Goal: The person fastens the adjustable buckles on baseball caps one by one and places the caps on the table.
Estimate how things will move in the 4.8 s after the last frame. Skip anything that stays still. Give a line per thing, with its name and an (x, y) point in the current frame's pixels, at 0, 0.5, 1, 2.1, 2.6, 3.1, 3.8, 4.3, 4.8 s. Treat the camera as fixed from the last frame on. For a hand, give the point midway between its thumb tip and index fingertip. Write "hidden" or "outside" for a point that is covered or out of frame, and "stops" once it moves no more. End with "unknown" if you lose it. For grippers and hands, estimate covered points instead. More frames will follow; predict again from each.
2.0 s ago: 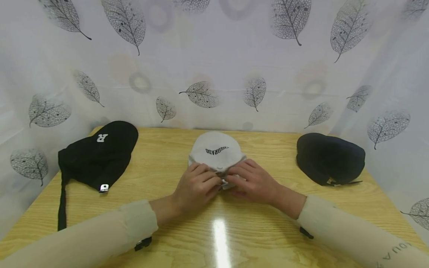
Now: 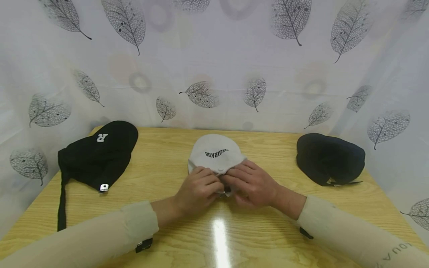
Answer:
white baseball cap with COLORADO lettering: (217, 162) (216, 163) (216, 164) (215, 163) (215, 163) (217, 164) (224, 167) (225, 166) (229, 167)
left hand: (223, 191) (224, 197) (223, 203) (220, 203) (204, 191) (176, 179) (152, 167) (132, 158) (113, 153)
right hand: (227, 184) (227, 173) (229, 168) (229, 167) (228, 170) (236, 172) (246, 172) (245, 171) (251, 172)

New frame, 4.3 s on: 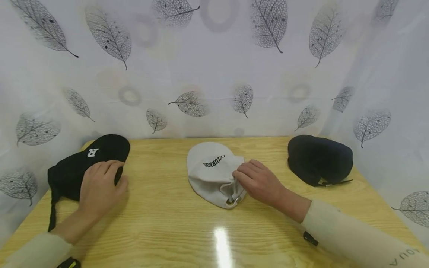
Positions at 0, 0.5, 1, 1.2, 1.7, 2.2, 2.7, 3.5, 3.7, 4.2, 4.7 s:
white baseball cap with COLORADO lettering: (215, 173) (219, 173) (235, 167) (243, 163) (259, 160) (271, 159) (281, 160) stops
black baseball cap with white R: (89, 170) (89, 170) (90, 170) (90, 170) (92, 170) (101, 169) (109, 169) (127, 168) (134, 168) (156, 166) (172, 166)
left hand: (121, 170) (103, 166) (100, 166) (99, 166) (95, 167) (103, 170) (111, 172) (132, 172) (139, 171) (162, 170) (179, 171)
right hand: (235, 176) (241, 177) (257, 172) (264, 168) (279, 165) (291, 164) (301, 164) (286, 166) (280, 165) (264, 166) (245, 172)

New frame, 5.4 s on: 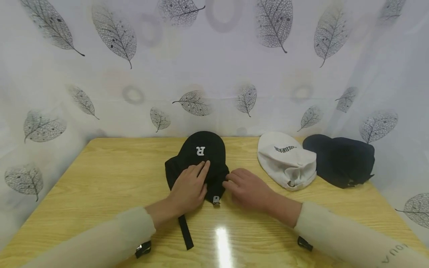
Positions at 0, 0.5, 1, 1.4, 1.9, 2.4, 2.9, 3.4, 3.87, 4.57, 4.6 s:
left hand: (207, 173) (210, 174) (212, 178) (212, 178) (202, 180) (192, 199) (194, 223) (206, 243) (209, 236) (207, 219) (207, 217)
right hand: (228, 188) (222, 206) (225, 205) (224, 201) stops

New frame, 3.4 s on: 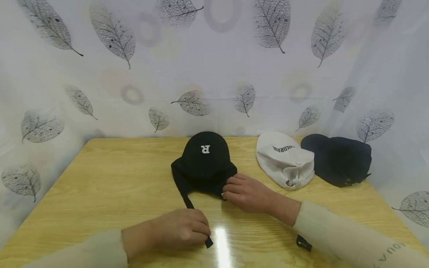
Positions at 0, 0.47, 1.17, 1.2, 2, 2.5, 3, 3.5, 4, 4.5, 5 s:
left hand: (205, 243) (208, 235) (206, 218) (206, 216) (209, 199) (209, 196) stops

